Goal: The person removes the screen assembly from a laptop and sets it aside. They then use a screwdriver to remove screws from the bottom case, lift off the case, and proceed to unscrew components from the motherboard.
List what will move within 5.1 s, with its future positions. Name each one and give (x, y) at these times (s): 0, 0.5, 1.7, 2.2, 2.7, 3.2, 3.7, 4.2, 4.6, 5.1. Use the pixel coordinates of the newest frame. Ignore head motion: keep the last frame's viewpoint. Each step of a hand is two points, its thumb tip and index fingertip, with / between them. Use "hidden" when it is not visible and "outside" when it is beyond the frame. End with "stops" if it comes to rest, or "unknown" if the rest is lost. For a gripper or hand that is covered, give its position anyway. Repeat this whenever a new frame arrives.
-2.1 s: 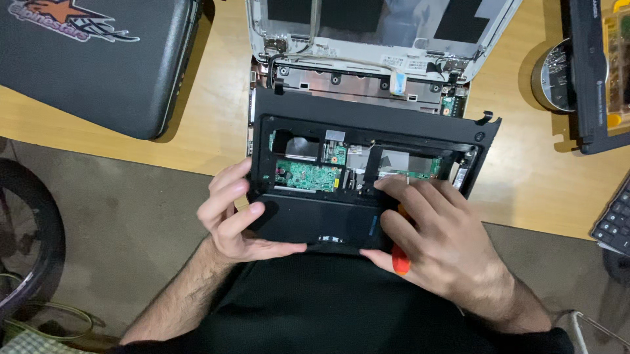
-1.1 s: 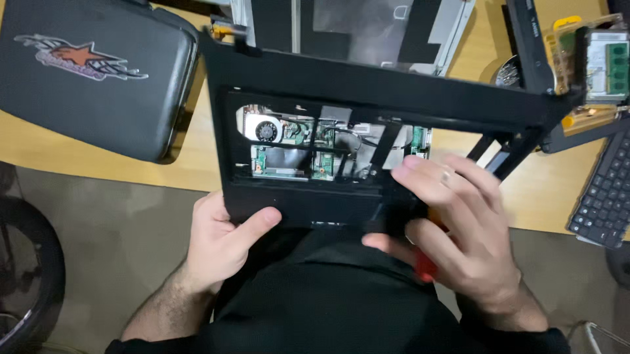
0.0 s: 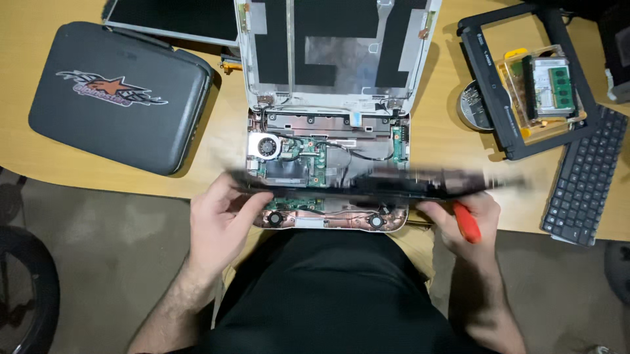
black laptop palmrest cover: (359, 189) (339, 218) (333, 208) (374, 180) (444, 160) (602, 136) outside outside outside (564, 18)
red and orange screwdriver: (466, 221) (452, 222) (445, 213) (459, 212) (522, 233) (570, 268) (615, 267) (591, 235) (565, 220) (541, 170)
left hand: (273, 193)/(261, 191) (266, 176)/(266, 169) (247, 177)/(256, 176) (254, 185)/(247, 182) (295, 194)/(298, 182) (390, 167)/(388, 145) (462, 149)/(451, 156) (480, 144)/(468, 153) (338, 31)/(346, 31) (236, 5)/(248, 2)
right hand: (422, 201)/(427, 194) (426, 186)/(424, 187) (422, 180)/(421, 179) (429, 192)/(439, 183) (479, 210)/(471, 196) (543, 245)/(524, 222) (583, 245)/(570, 213) (552, 217)/(554, 190) (523, 203)/(534, 182) (505, 147)/(514, 132)

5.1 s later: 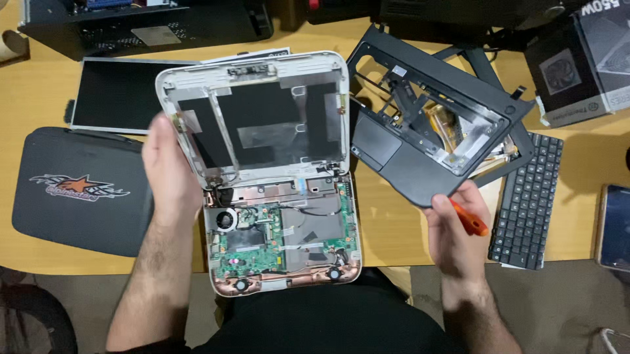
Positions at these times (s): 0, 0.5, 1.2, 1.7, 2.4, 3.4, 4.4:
black laptop palmrest cover: (433, 118) (320, 104) (264, 81) (236, 71) (219, 44) (219, 44) hidden
red and orange screwdriver: (467, 217) (435, 174) (384, 135) (367, 150) (385, 174) (385, 247) (386, 244)
white opened laptop with exposed motherboard: (278, 190) (285, 213) (274, 204) (272, 201) (271, 194) (279, 192) (279, 194)
left hand: (164, 118)/(177, 109) (134, 215)/(193, 204) (116, 206)/(204, 185) (138, 164)/(215, 141) (145, 186)/(216, 169) (176, 139)/(185, 144) (201, 235)/(195, 210)
right hand: (434, 198)/(441, 181) (404, 150)/(398, 142) (359, 124)/(359, 107) (350, 136)/(347, 121) (363, 149)/(361, 142) (356, 237)/(358, 220) (358, 226)/(362, 219)

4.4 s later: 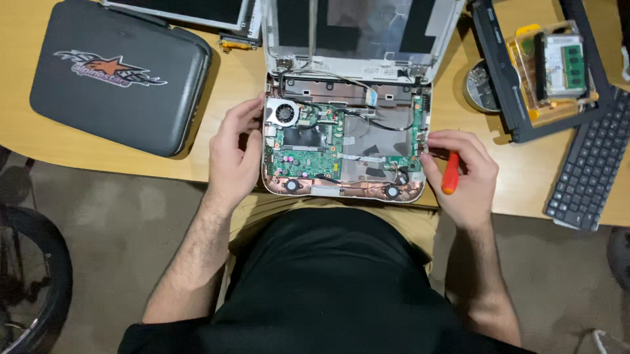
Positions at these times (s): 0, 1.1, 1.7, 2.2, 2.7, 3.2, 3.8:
red and orange screwdriver: (451, 172) (454, 172) (471, 166) (481, 176) (461, 147) (442, 160) (428, 164)
white opened laptop with exposed motherboard: (348, 98) (349, 98) (364, 99) stops
left hand: (254, 133)/(257, 100) (255, 130)/(269, 116) (289, 161)/(284, 151) (334, 185)/(321, 169) (331, 185)/(323, 165) (344, 196)/(329, 160) (343, 196)/(327, 161)
right hand: (421, 151)/(428, 142) (425, 150)/(431, 145) (454, 146)/(462, 130) (461, 160)/(475, 150) (441, 156)/(495, 129) (420, 162)/(461, 152) (411, 164)/(443, 161)

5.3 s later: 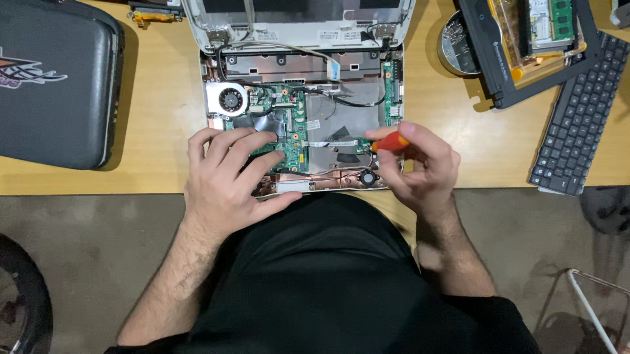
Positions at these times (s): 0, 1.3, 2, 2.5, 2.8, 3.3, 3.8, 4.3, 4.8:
red and orange screwdriver: (390, 144) (398, 155) (393, 164) (395, 163) (403, 159) (404, 158) (430, 155) (424, 166) (403, 168)
left hand: (305, 191)/(279, 157) (357, 215)/(345, 182) (358, 208)/(341, 185) (373, 207)/(355, 169) (373, 207)/(354, 171) (374, 207)/(354, 175) (356, 172)/(356, 164) stops
right hand: (385, 145)/(403, 127) (388, 161)/(419, 128) (383, 175)/(407, 149) (382, 168)/(412, 150) (393, 167)/(426, 147) (395, 166)/(425, 144) (400, 162)/(440, 144) (407, 175)/(408, 154) (387, 174)/(389, 159)

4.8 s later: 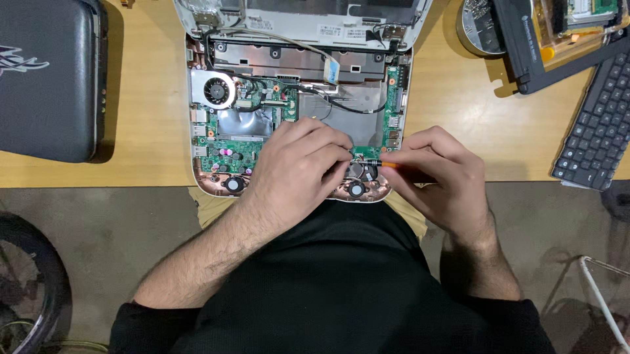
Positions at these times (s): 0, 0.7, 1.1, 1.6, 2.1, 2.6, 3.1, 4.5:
red and orange screwdriver: (399, 166) (399, 164) (400, 160) (403, 158) (412, 161) stops
left hand: (349, 162)/(348, 159) (349, 163)/(348, 159) (352, 162)/(348, 160) (354, 157)/(350, 156) (355, 173)/(344, 169) (354, 163)/(352, 161) (340, 161)/(341, 163) (358, 156)/(355, 153)
right hand: (381, 171)/(383, 155) (385, 163)/(380, 155) (380, 163)/(379, 157) (380, 157)/(380, 151) (393, 165)/(395, 152) (392, 160)/(392, 151) (390, 160)/(390, 151) (387, 157)/(387, 154)

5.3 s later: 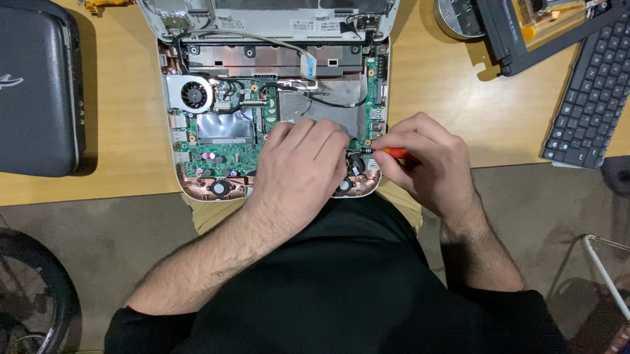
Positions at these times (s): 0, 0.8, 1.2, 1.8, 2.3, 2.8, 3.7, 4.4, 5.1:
red and orange screwdriver: (395, 152) (412, 150) (423, 144) (417, 148) (417, 146) (526, 81) (505, 67) (554, 21) (564, 21)
left hand: (339, 146)/(340, 146) (322, 168)/(308, 163) (336, 160)/(327, 160) (331, 157)/(320, 158) (328, 156)/(331, 144) (334, 159)/(338, 138) (338, 161)/(337, 140) stops
right hand: (376, 151)/(376, 145) (385, 151)/(392, 142) (405, 142)/(405, 135) (392, 151)/(425, 128) (393, 151)/(430, 125) (522, 70)/(541, 72) (496, 68)/(508, 54) (524, 19)/(549, 1) (545, 13)/(551, 11)

